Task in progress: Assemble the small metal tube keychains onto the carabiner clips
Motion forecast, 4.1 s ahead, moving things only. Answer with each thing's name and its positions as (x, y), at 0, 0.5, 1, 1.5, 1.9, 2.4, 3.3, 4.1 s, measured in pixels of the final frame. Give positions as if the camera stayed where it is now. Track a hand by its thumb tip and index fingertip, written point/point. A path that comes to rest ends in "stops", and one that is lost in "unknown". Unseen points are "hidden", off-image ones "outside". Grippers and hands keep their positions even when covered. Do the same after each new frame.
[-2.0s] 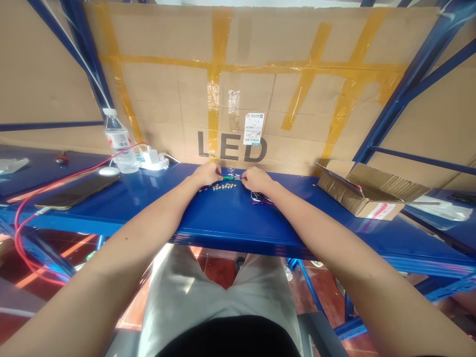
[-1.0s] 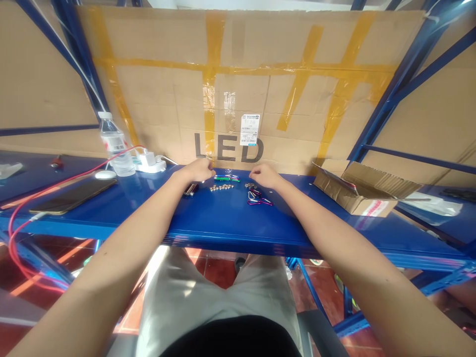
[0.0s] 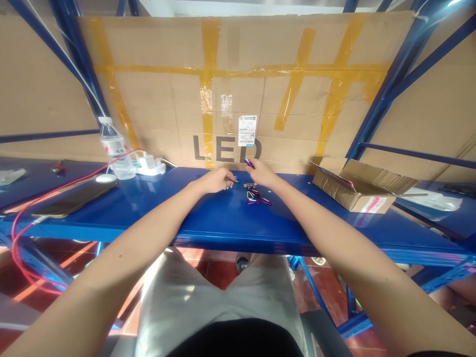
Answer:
purple metal tube: (249, 164) (247, 169) (245, 172) (243, 177) (243, 178) (244, 174) (242, 176) (240, 186)
left hand: (232, 183)/(236, 183) (231, 188)/(236, 189) (231, 189)/(235, 189) (234, 191)/(236, 188) (235, 192)/(236, 192) (241, 175)/(244, 176) (240, 177)/(244, 174) (229, 188)/(233, 189)
right hand: (246, 167)/(244, 167) (244, 172)/(247, 177) (248, 178)/(243, 178) (244, 181)/(238, 180) (244, 182)/(238, 181) (241, 182)/(238, 179) (243, 180)/(239, 175) (244, 182)/(235, 186)

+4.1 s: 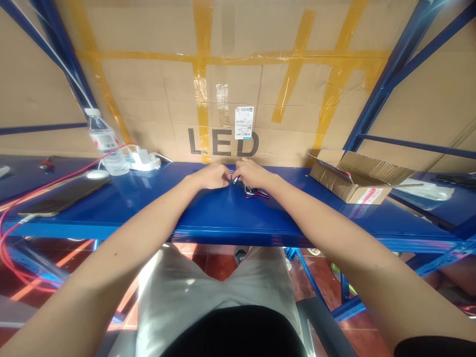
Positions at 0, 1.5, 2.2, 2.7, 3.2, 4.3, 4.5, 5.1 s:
purple metal tube: (237, 179) (240, 172) (240, 172) (242, 173) (244, 171) (246, 166) (244, 165) (242, 168)
left hand: (225, 182)/(230, 183) (237, 169)/(240, 169) (238, 171)/(241, 169) (233, 180)/(234, 175) (227, 179)/(233, 181) (230, 182)/(234, 181) (229, 184)/(232, 186) (238, 169)/(241, 169)
right hand: (241, 176)/(231, 180) (240, 175)/(235, 172) (241, 175)/(235, 172) (243, 177)/(235, 178) (243, 177)/(237, 176) (247, 168)/(240, 166) (245, 168)/(240, 168) (240, 172)/(236, 171)

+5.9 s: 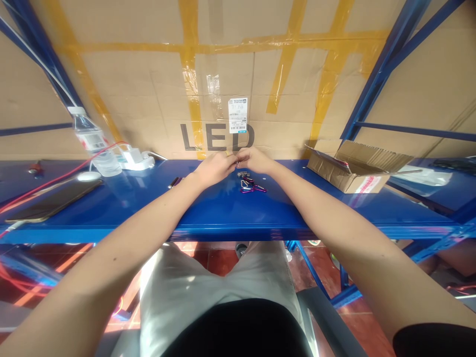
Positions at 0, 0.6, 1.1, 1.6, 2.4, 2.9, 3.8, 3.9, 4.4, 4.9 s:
purple metal tube: hidden hidden (234, 164) (229, 172) (231, 172) (233, 171) (236, 169) stops
left hand: (235, 164)/(240, 162) (234, 166)/(240, 164) (227, 161)/(232, 160) (211, 154)/(217, 154) (222, 176)/(223, 180) (222, 178)/(228, 177) (227, 180)/(233, 183) (227, 180)/(232, 183) (226, 174)/(227, 173) (234, 167)/(236, 170)
right hand: (236, 167)/(233, 166) (236, 168)/(233, 165) (234, 170)/(230, 165) (227, 179)/(221, 176) (230, 179)/(225, 176) (233, 178)/(228, 174) (237, 175)/(233, 171) stops

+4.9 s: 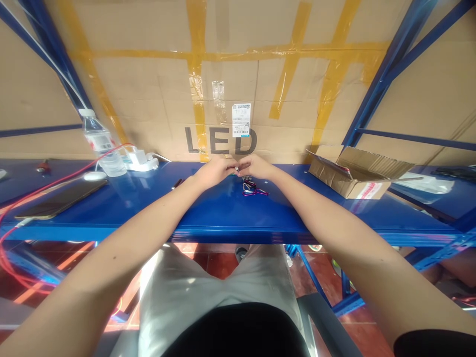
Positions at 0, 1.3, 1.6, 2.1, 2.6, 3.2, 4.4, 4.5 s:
purple metal tube: (237, 170) (239, 169) (236, 170) (233, 179) stops
left hand: (237, 170)/(238, 173) (230, 170)/(239, 172) (221, 163)/(226, 164) (222, 179)/(219, 183) (220, 179)/(224, 182) (214, 181)/(221, 180) (220, 188)/(218, 187) (220, 188)/(218, 187)

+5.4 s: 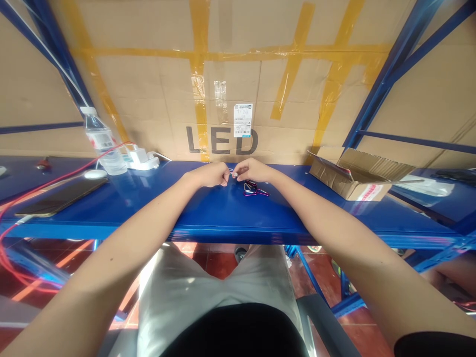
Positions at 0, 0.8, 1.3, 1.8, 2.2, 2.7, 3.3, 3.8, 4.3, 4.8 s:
purple metal tube: (235, 175) (235, 174) (237, 172) (235, 168) (233, 166) stops
small metal keychain end cap: hidden hidden hidden hidden hidden (248, 179) (249, 177) (240, 164) stops
left hand: (224, 184)/(225, 186) (232, 174)/(234, 174) (235, 174)/(238, 175) (232, 169)/(232, 166) (234, 172)/(232, 171) (232, 168)/(231, 164) (235, 170)/(234, 167) stops
right hand: (237, 182)/(233, 177) (237, 180)/(233, 176) (237, 179)/(233, 175) (235, 170)/(235, 163) (233, 171)/(233, 167) (253, 179)/(250, 178) (256, 181)/(251, 180) (241, 165)/(239, 163) (237, 164)/(238, 161) (232, 164)/(240, 165)

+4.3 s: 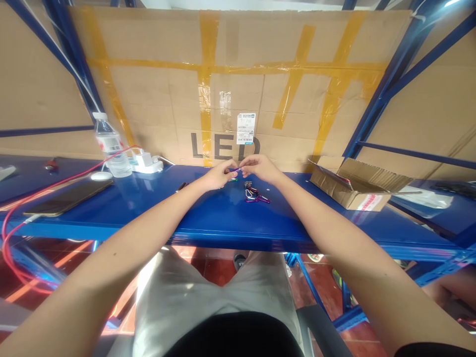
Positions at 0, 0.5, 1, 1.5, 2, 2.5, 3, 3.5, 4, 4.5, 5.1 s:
right hand: (239, 170)/(240, 167) (235, 170)/(242, 172) (237, 171)/(242, 172) (236, 172)/(241, 174) (235, 174)/(241, 175) (239, 173)/(244, 173) (240, 175)/(244, 173) (241, 171)/(247, 168) (238, 167)/(245, 171) (245, 195)/(254, 189) (243, 166)/(242, 165)

